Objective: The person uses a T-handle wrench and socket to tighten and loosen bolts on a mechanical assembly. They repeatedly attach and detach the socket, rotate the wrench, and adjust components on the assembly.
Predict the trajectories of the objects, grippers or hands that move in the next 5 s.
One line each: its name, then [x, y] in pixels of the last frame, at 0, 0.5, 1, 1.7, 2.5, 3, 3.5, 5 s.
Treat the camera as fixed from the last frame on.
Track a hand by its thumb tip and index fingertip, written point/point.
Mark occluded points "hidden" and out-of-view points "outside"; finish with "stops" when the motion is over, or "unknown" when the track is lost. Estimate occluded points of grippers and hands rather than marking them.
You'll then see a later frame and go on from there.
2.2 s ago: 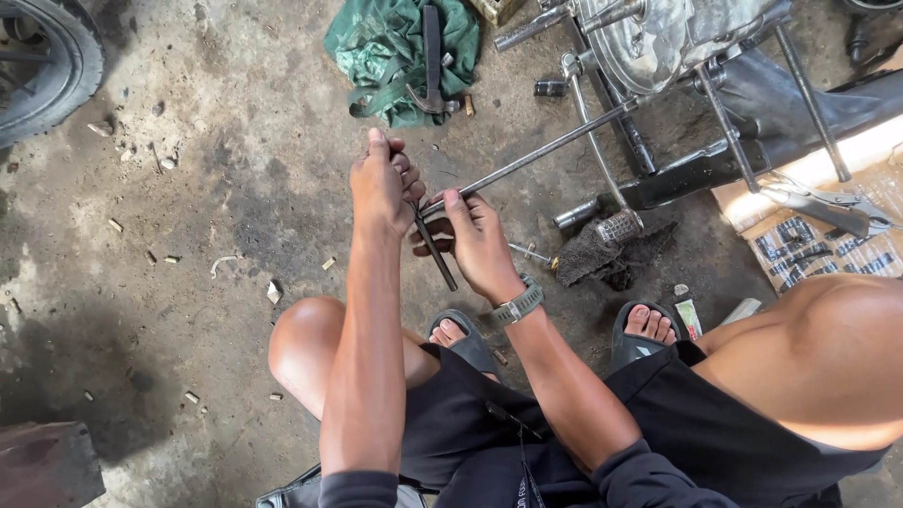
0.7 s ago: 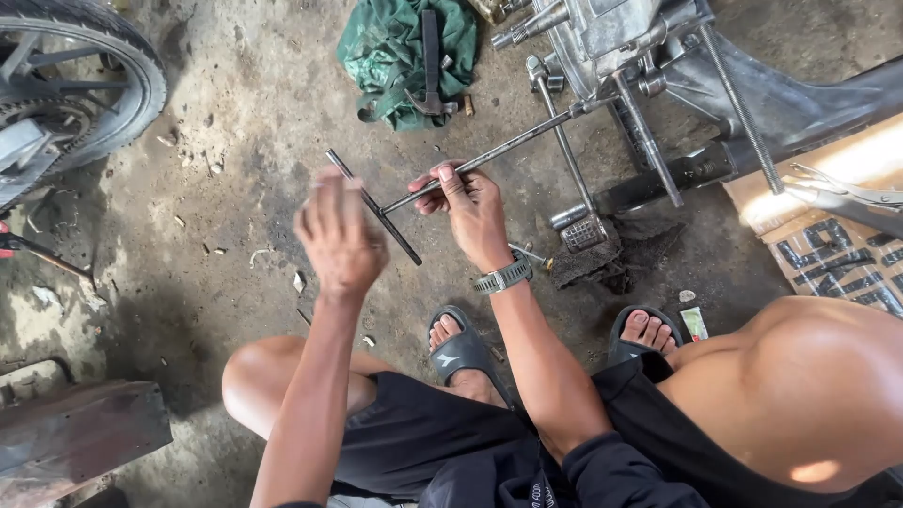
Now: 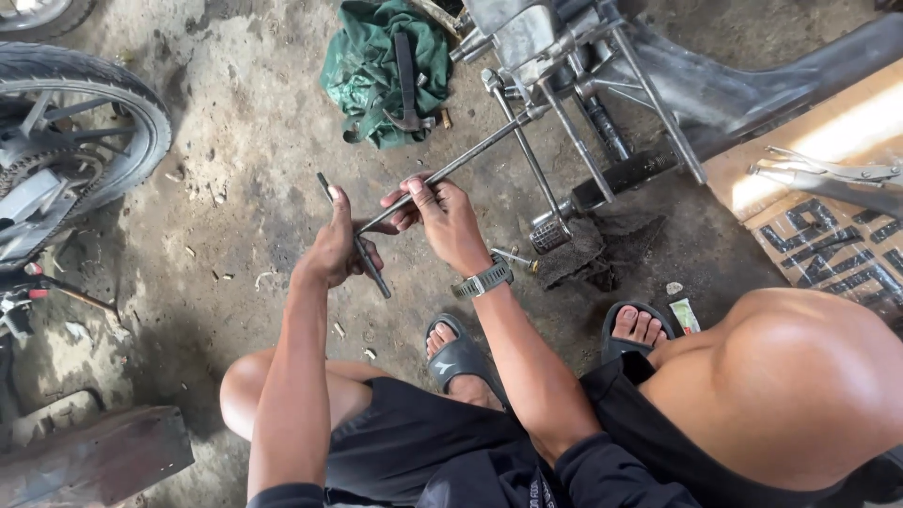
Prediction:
left hand: [333, 187]/[386, 225] [356, 228]/[374, 218] [357, 230]/[374, 223] [349, 233]/[359, 233] [343, 244]/[346, 221] [345, 272]/[355, 253] [509, 160]/[483, 118] [520, 114]/[527, 113]
right hand: [416, 180]/[402, 188] [417, 178]/[404, 186] [417, 175]/[406, 185] [424, 176]/[413, 186] [424, 185]/[418, 188] [421, 187]/[421, 189] [430, 196]/[443, 185] [483, 272]/[495, 265]

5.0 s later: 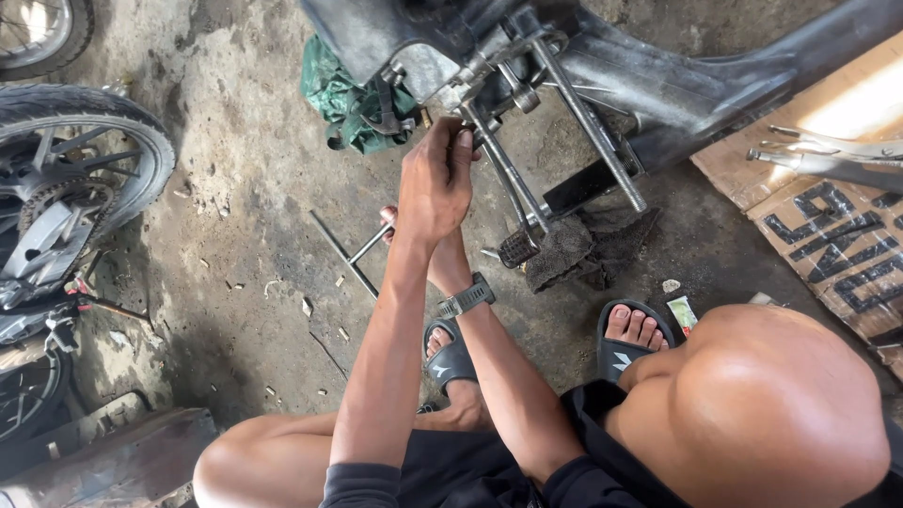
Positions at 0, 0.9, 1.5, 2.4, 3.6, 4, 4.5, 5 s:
metal T-handle socket wrench: [406, 210] [390, 251] [302, 241] [352, 247] [300, 266] [334, 262] [329, 251] [333, 249]
small metal nut: hidden hidden hidden hidden hidden [469, 251] [426, 264] [409, 279]
left hand: [467, 138]/[478, 135] [454, 200]/[460, 196] [417, 240]/[418, 245] [411, 260]/[408, 246] [409, 252]/[404, 253] [392, 249]/[386, 257] [373, 224]/[372, 236] [370, 231]/[359, 246]
right hand: [463, 289]/[474, 281] [416, 256]/[418, 239] [447, 238]/[443, 230] [421, 260]/[430, 241] [424, 249]/[420, 235] [475, 242]/[461, 222] [435, 271]/[419, 251] [412, 291]/[421, 273]

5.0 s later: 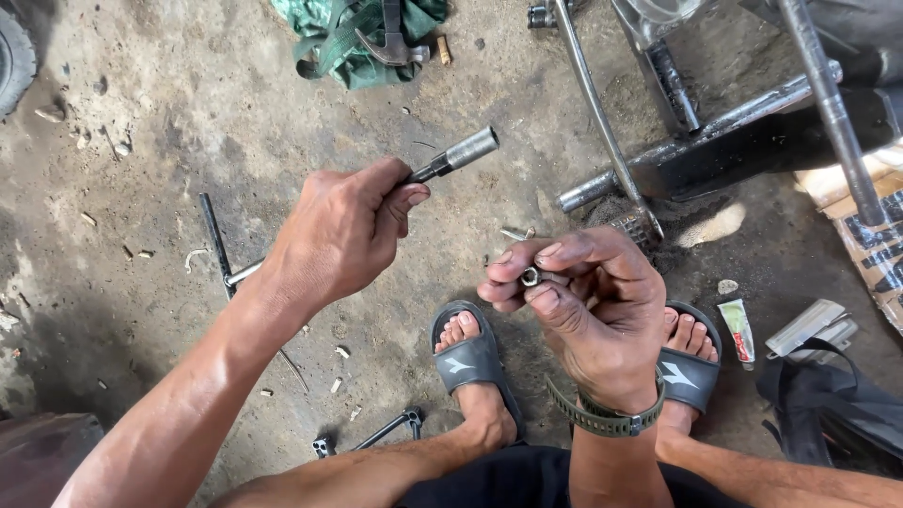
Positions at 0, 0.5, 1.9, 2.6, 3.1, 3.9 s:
metal T-handle socket wrench: [353, 212] [360, 220] [378, 225] [412, 220] [432, 194] [436, 186]
small metal nut: [531, 277] [550, 299] [583, 309] [818, 250] hidden hidden
left hand: [419, 187]/[394, 211] [429, 198]/[406, 218] [446, 206]/[423, 225] [478, 202]/[461, 220] [500, 181]/[486, 200] [499, 148]/[483, 174]
right hand: [540, 298]/[552, 267] [567, 310]/[568, 284] [608, 314]/[595, 292] [841, 264]/[823, 249] [881, 207]/[889, 201] [688, 146]/[716, 139]

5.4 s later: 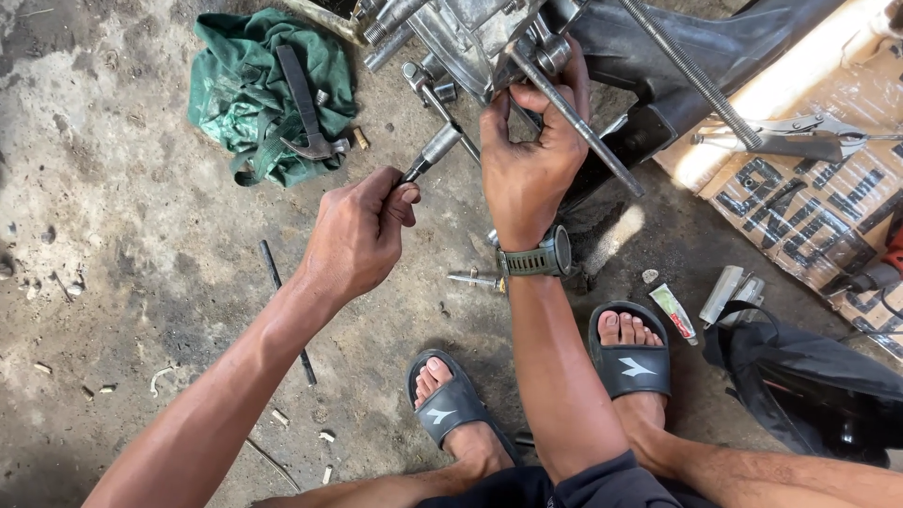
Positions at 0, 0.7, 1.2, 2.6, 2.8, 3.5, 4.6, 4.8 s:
metal T-handle socket wrench: [367, 226] [363, 228] [367, 224] [352, 230] [352, 230] [350, 227] stops
left hand: [410, 187]/[403, 212] [410, 190]/[402, 212] [414, 183]/[406, 209] [413, 173]/[400, 204] [411, 174]/[399, 202] [405, 173]/[397, 203] [408, 170]/[392, 199] [408, 170]/[387, 197]

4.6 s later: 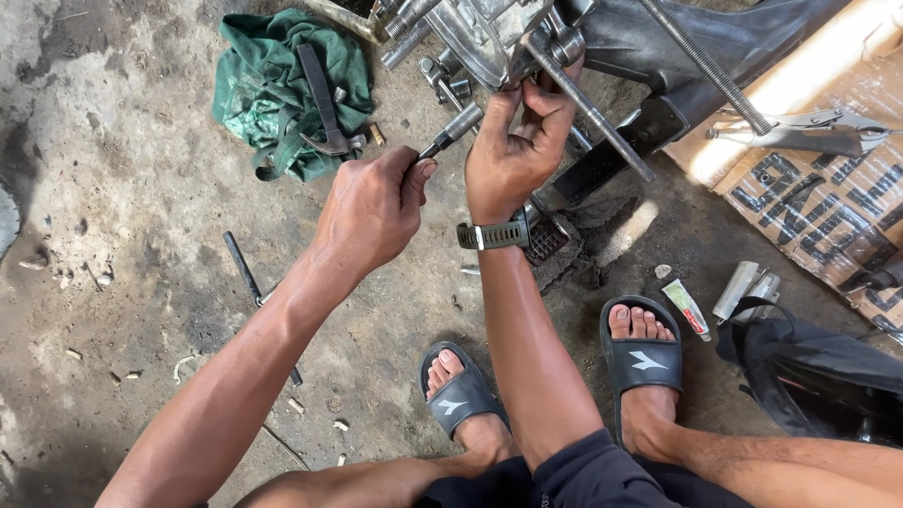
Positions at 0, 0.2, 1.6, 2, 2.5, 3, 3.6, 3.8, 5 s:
metal T-handle socket wrench: [368, 212] [368, 210] [363, 213] [362, 217] [364, 218] [373, 211] [384, 205] stops
left hand: [427, 162]/[411, 191] [427, 162]/[406, 189] [421, 160]/[416, 182] [423, 161]/[414, 183] [426, 164]/[418, 185] [435, 165]/[423, 185] [446, 158]/[429, 175] [451, 155]/[434, 170] [450, 156]/[452, 145]
right hand: [507, 91]/[519, 102] [504, 95]/[526, 92] [510, 95]/[533, 95] [513, 94]/[526, 99] [515, 91]/[522, 95] [513, 87]/[522, 89] [484, 125]/[484, 125] [478, 118]/[483, 117] [481, 105]/[485, 117]

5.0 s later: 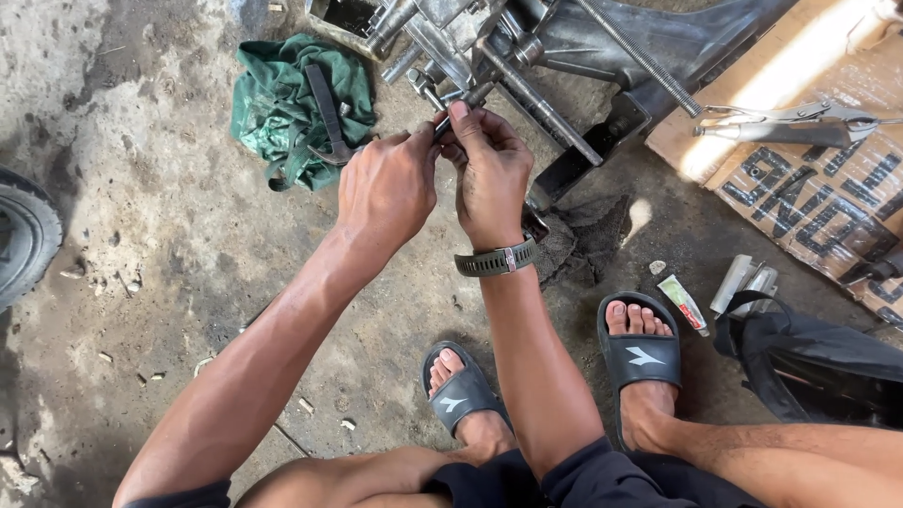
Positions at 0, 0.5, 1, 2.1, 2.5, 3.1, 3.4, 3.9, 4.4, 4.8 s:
metal T-handle socket wrench: [374, 198] [403, 185] [381, 188] [382, 190] [388, 191] [381, 190] [379, 193] [368, 197] [371, 198] [383, 188]
left hand: [428, 153]/[432, 143] [394, 203]/[403, 204] [388, 197]/[374, 192] [384, 203]/[360, 189] [361, 214]/[361, 203] [359, 205]/[361, 202] [348, 212]/[367, 216] [356, 212]/[361, 200] [361, 239]/[356, 240] [286, 228]/[252, 226]
right hand: [453, 104]/[459, 115] [467, 108]/[463, 113] [463, 105]/[452, 111] [456, 108]/[456, 112] [456, 105]/[456, 112] [453, 109]/[453, 113] [460, 109]/[446, 107] [458, 110]/[439, 101] [462, 110]/[442, 112] [473, 104]/[444, 103]

